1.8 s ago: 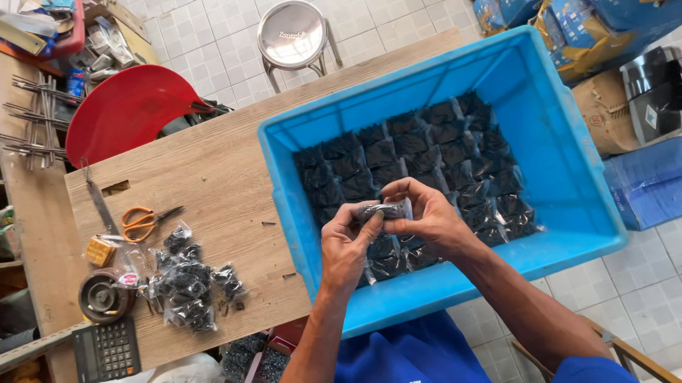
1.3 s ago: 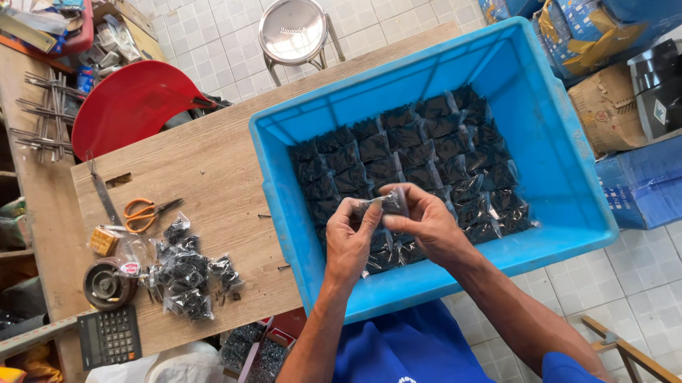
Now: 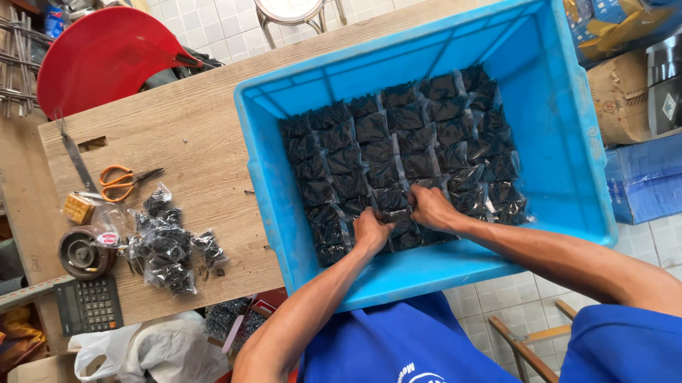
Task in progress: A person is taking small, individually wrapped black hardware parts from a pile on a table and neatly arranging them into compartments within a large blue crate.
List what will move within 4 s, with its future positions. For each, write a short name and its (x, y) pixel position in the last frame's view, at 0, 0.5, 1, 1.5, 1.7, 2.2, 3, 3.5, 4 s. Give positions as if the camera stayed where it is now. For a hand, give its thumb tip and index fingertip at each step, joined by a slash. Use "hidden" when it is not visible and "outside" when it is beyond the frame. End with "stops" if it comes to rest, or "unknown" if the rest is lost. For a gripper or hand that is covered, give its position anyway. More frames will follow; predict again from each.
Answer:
small clear bag of black screws: (158, 201) (158, 201) (158, 201) (149, 203) (155, 205) (320, 185) (393, 193) (395, 197) (392, 202)
left hand: (393, 226)/(381, 220) (385, 212)/(377, 207) (185, 253)/(191, 251) (154, 273)/(160, 273) (173, 230)/(147, 224) (322, 199)/(313, 182) (393, 193)/(386, 194) (393, 199)/(382, 185) (396, 205)/(386, 196)
right hand: (412, 216)/(412, 204) (402, 222)/(395, 216) (202, 205)/(199, 200) (159, 196)/(155, 193) (163, 187)/(167, 182) (343, 190)/(345, 165) (389, 203)/(390, 187) (395, 209)/(397, 179) (393, 216)/(393, 187)

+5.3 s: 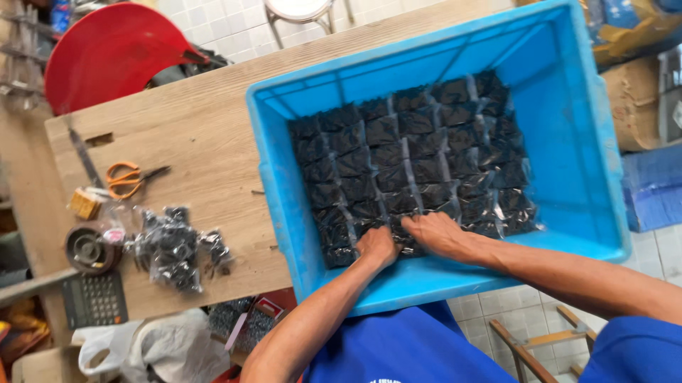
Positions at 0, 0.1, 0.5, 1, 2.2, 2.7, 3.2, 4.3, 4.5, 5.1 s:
small clear bag of black screws: (215, 249) (215, 249) (215, 249) (237, 236) (341, 208) (395, 209) (395, 203) (386, 204) (386, 209) (384, 211)
left hand: (399, 246)/(386, 241) (391, 245)/(383, 242) (300, 243)/(303, 236) (252, 243)/(232, 244) (345, 214)/(330, 210) (382, 212)/(373, 187) (392, 218)/(387, 206) (382, 212)/(377, 200) (379, 214)/(363, 190) (383, 213)/(378, 194)
right hand: (418, 232)/(409, 225) (413, 242)/(407, 237) (360, 249)/(365, 235) (242, 227)/(236, 222) (352, 233)/(353, 200) (390, 225)/(401, 198) (395, 217)/(403, 187) (394, 196)/(398, 174) (384, 220)/(387, 198) (389, 200)/(390, 190)

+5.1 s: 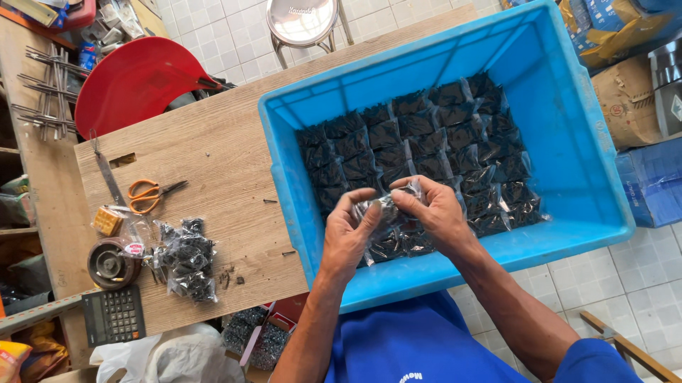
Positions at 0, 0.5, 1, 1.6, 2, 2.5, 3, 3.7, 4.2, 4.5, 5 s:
small clear bag of black screws: (388, 205) (386, 198) (385, 203) (378, 194) (365, 211) (373, 214) (369, 205) hidden hidden hidden hidden
small clear bag of black screws: hidden hidden hidden hidden hidden hidden hidden (205, 248) (153, 269) (213, 235) (353, 202)
left hand: (386, 205)/(381, 190) (384, 207)/(367, 184) (387, 207)/(365, 184) (374, 185)/(365, 184) (359, 205)/(348, 206) (360, 214)/(352, 213) (365, 212)/(365, 206) (208, 261)/(202, 257) (154, 264)/(156, 262) (231, 250)/(209, 209) (360, 212)/(344, 190)
right hand: (392, 195)/(393, 187) (388, 208)/(392, 183) (392, 196)/(392, 186) (380, 203)/(383, 179) (377, 211)/(377, 203) (393, 203)/(396, 199) (382, 208)/(371, 202) (208, 254)/(212, 241) (165, 265)/(160, 256) (209, 225)/(216, 224) (363, 211)/(362, 194)

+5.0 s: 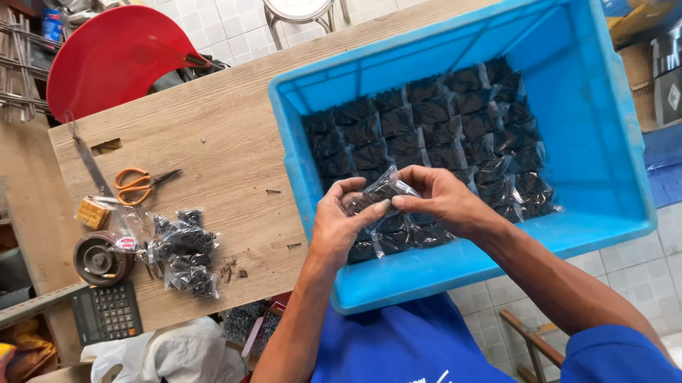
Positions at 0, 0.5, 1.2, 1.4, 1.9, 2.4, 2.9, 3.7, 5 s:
small clear bag of black screws: (376, 195) (386, 224) (380, 219) hidden hidden hidden hidden hidden hidden
small clear bag of black screws: (195, 240) (195, 240) (195, 240) (195, 240) (200, 237) (212, 228) (284, 215) (414, 204) (405, 206)
left hand: (386, 206)/(365, 181) (378, 232)/(361, 220) (369, 212)/(355, 200) (360, 204)/(351, 195) (218, 228)/(193, 242) (230, 229)/(217, 230) (302, 243)/(289, 215) (352, 190)/(369, 185) (396, 196)/(396, 188)
right hand: (389, 205)/(385, 186) (397, 228)/(403, 228) (389, 232)/(385, 223) (389, 244)/(369, 219) (287, 228)/(269, 206) (223, 234)/(210, 209) (290, 221)/(293, 203) (417, 203)/(418, 193) (410, 194)/(410, 173)

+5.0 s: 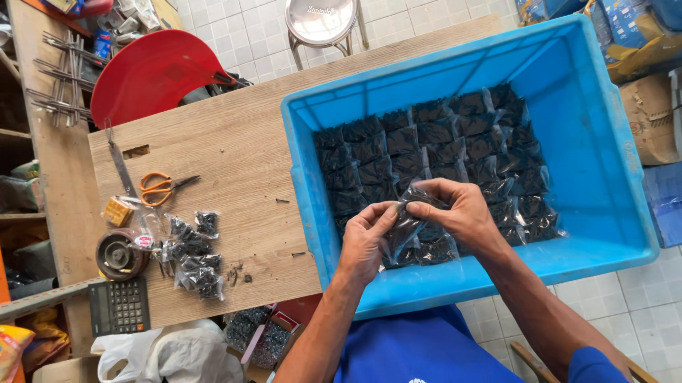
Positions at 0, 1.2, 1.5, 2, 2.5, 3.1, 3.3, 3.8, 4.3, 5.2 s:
small clear bag of black screws: (405, 218) (378, 232) (376, 208) (376, 213) (408, 209) (413, 209) (410, 209) (405, 219) (402, 227) (401, 237)
left hand: (397, 209)/(398, 201) (347, 197)/(386, 227) (347, 202)/(373, 169) (345, 205)/(377, 162) (380, 192)/(397, 195) (406, 204)/(401, 200) (407, 215)/(397, 200) (401, 211)/(400, 209) (404, 218)/(398, 213) (393, 220)/(395, 214)
right hand: (409, 207)/(411, 186) (407, 222)/(383, 207) (371, 286)/(363, 209) (401, 229)/(402, 208) (404, 227)/(412, 203) (406, 222)/(414, 195) (412, 218)/(415, 199) (408, 228)/(408, 208) (418, 222)/(413, 211) (425, 233)/(425, 230)

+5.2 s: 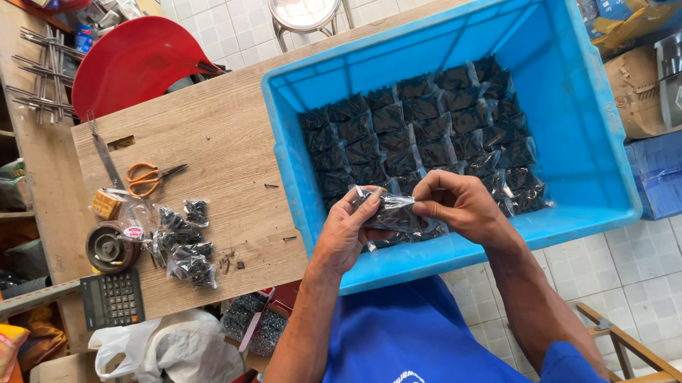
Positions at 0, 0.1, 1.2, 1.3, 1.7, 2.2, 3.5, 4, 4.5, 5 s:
small clear bag of black screws: (388, 211) (382, 207) (399, 225) (391, 216) (383, 209) (384, 206) (392, 189) (392, 195) (391, 199) (396, 195)
left hand: (380, 195)/(383, 190) (383, 197)/(382, 188) (380, 204)/(376, 192) (392, 208)/(385, 192) (378, 198)/(370, 189) (379, 202)/(369, 183) (394, 198)/(381, 180) (387, 198)/(369, 176) (394, 195)/(385, 195) (402, 207)/(390, 199)
right hand: (412, 207)/(412, 204) (409, 201)/(410, 197) (415, 222)/(427, 229) (410, 210)/(423, 222) (408, 194)/(413, 199) (410, 195)/(414, 195) (395, 196)/(400, 173) (394, 213)/(397, 183) (399, 206)/(395, 186) (404, 195)/(395, 182)

